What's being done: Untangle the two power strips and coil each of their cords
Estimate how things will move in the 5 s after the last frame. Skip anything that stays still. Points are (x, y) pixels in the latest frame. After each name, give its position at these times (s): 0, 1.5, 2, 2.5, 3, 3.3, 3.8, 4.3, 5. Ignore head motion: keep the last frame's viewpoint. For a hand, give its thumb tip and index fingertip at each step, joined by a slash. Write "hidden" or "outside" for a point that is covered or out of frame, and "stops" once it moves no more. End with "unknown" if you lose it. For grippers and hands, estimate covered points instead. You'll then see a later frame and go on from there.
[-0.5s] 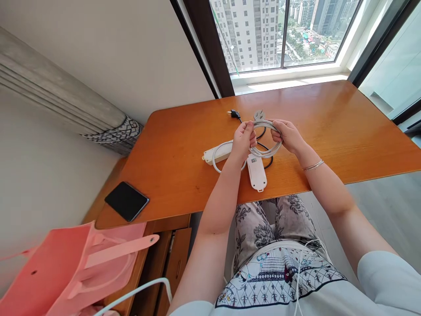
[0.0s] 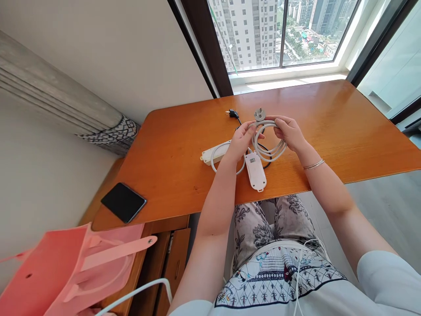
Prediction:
white power strip with grey cord: (255, 170) (264, 173) (266, 170) (267, 169) (267, 169) (267, 169) (269, 168) stops
left hand: (257, 120)/(260, 124) (261, 125)/(255, 119) (265, 132)/(266, 123) (262, 128)/(259, 116) (260, 126)/(257, 126) (262, 123)/(255, 126) (258, 121)/(252, 126) (257, 120)/(252, 124) (244, 114)/(254, 129)
right hand: (271, 115)/(264, 123) (273, 109)/(266, 117) (274, 108)/(269, 117) (275, 112)/(266, 115) (265, 126)/(265, 113) (262, 127)/(265, 111) (262, 125)/(264, 115) (270, 113)/(266, 115) (274, 108)/(265, 124)

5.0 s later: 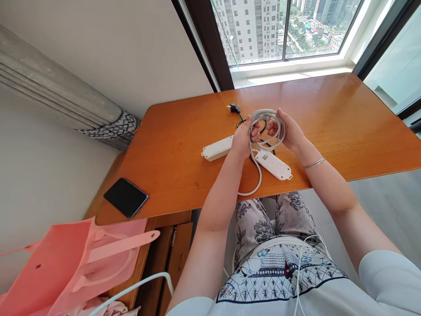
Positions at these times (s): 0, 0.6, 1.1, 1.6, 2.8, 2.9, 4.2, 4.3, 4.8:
white power strip with grey cord: (274, 164) (275, 161) (274, 159) (271, 152) (259, 139) stops
left hand: (245, 108)/(255, 125) (260, 114)/(263, 119) (262, 119)/(265, 120) (274, 130)/(270, 124) (220, 105)/(228, 112) (227, 107)/(233, 114) (249, 111)/(251, 113) (258, 118)/(249, 108) (260, 116)/(251, 123)
right hand: (276, 102)/(267, 119) (293, 96)/(281, 120) (300, 95)/(288, 116) (299, 104)/(287, 123) (271, 123)/(270, 111) (272, 124)/(271, 105) (268, 120)/(274, 131) stops

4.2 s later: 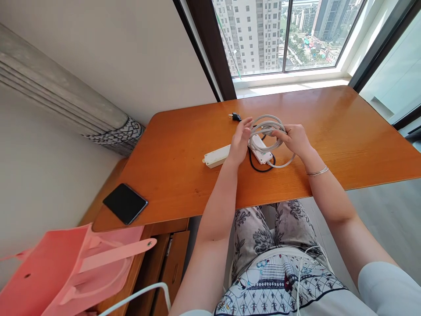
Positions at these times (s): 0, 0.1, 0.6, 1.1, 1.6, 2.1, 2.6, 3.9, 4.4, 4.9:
white power strip with grey cord: (261, 149) (261, 151) (259, 149) (260, 149) (259, 148) (258, 149) (259, 149) (262, 150) (259, 147) (257, 127)
left hand: (250, 121)/(252, 122) (259, 127)/(251, 118) (261, 125)/(253, 133) (250, 120)/(250, 130) (251, 119)/(253, 132) (251, 119)/(254, 132) (250, 117)/(254, 129) (249, 123)/(250, 134) (264, 141)/(252, 136) (260, 133)/(254, 128)
right hand: (268, 130)/(274, 139) (268, 130)/(275, 141) (268, 131)/(272, 140) (268, 130)/(266, 131) (270, 126)/(273, 133) (270, 124)/(271, 129) (274, 122)/(270, 125) (271, 125)/(278, 110) (277, 120)/(283, 110) (272, 124)/(277, 120)

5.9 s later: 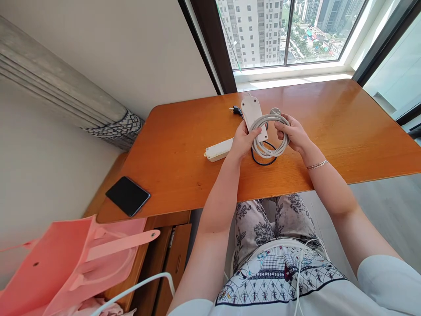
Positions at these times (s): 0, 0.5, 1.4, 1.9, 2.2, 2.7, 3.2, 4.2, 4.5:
white power strip with grey cord: (255, 120) (256, 123) (258, 127) (261, 133) (265, 134) (267, 136) (271, 136) (329, 120) (327, 119)
left hand: (264, 125)/(259, 121) (259, 135)/(261, 121) (260, 143)/(263, 126) (263, 134)/(265, 125) (265, 133)/(269, 126) (265, 132)/(272, 129) (266, 134)/(275, 125) (270, 144)/(276, 132) (269, 145)/(276, 138)
right hand: (272, 122)/(275, 116) (269, 126)/(275, 115) (268, 141)/(270, 115) (270, 133)/(266, 118) (271, 132)/(279, 108) (280, 117)/(275, 117) (272, 129)/(275, 121) (328, 115)/(329, 106) (312, 115)/(321, 112)

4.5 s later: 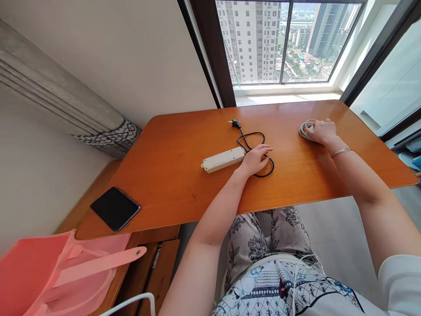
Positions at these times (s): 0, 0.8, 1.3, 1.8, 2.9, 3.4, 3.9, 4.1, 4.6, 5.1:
white power strip with grey cord: (320, 134) (327, 119) stops
cream power strip with black cord: (224, 159) (224, 159) (224, 159) (221, 161) (223, 160) (223, 160) (212, 158) (205, 158) (207, 161) (209, 163)
left hand: (266, 157)/(273, 151) (267, 157)/(273, 154) (268, 157)/(274, 155) (252, 146)/(258, 141) (259, 152)/(265, 134) (261, 155)/(264, 141) (242, 143)/(247, 142) (234, 139)/(239, 138) (238, 149)/(240, 146) (252, 151)/(248, 153)
right hand: (306, 130)/(314, 127) (317, 124)/(313, 123) (320, 128)/(319, 120) (292, 133)/(292, 125) (254, 143)/(257, 134) (267, 133)/(268, 126) (316, 110)/(317, 105) (322, 108)/(321, 103) (286, 134)/(289, 130) (276, 140)/(275, 141)

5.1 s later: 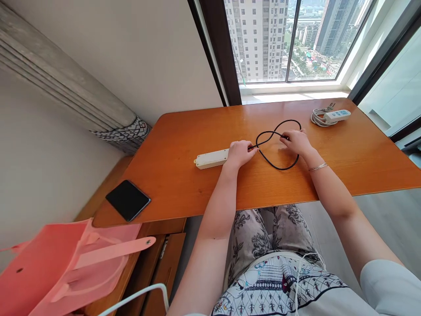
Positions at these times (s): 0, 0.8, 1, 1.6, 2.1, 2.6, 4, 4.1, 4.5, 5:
cream power strip with black cord: (215, 158) (218, 159) (219, 159) (217, 159) (205, 159) stops
left hand: (257, 148)/(253, 150) (269, 150)/(265, 150) (269, 147)/(266, 148) (267, 147)/(256, 154) (234, 130)/(236, 139) (246, 140)/(244, 132) (258, 141)/(261, 136) (259, 146)/(259, 132) (261, 153)/(268, 137) (257, 137)/(261, 134)
right hand: (281, 138)/(280, 139) (300, 112)/(298, 120) (290, 115)/(290, 123) (313, 110)/(310, 111) (327, 106)/(323, 106) (292, 127)/(286, 128) (277, 135)/(278, 132) (277, 134)/(282, 129) (272, 138)/(269, 131) (272, 138)/(269, 129)

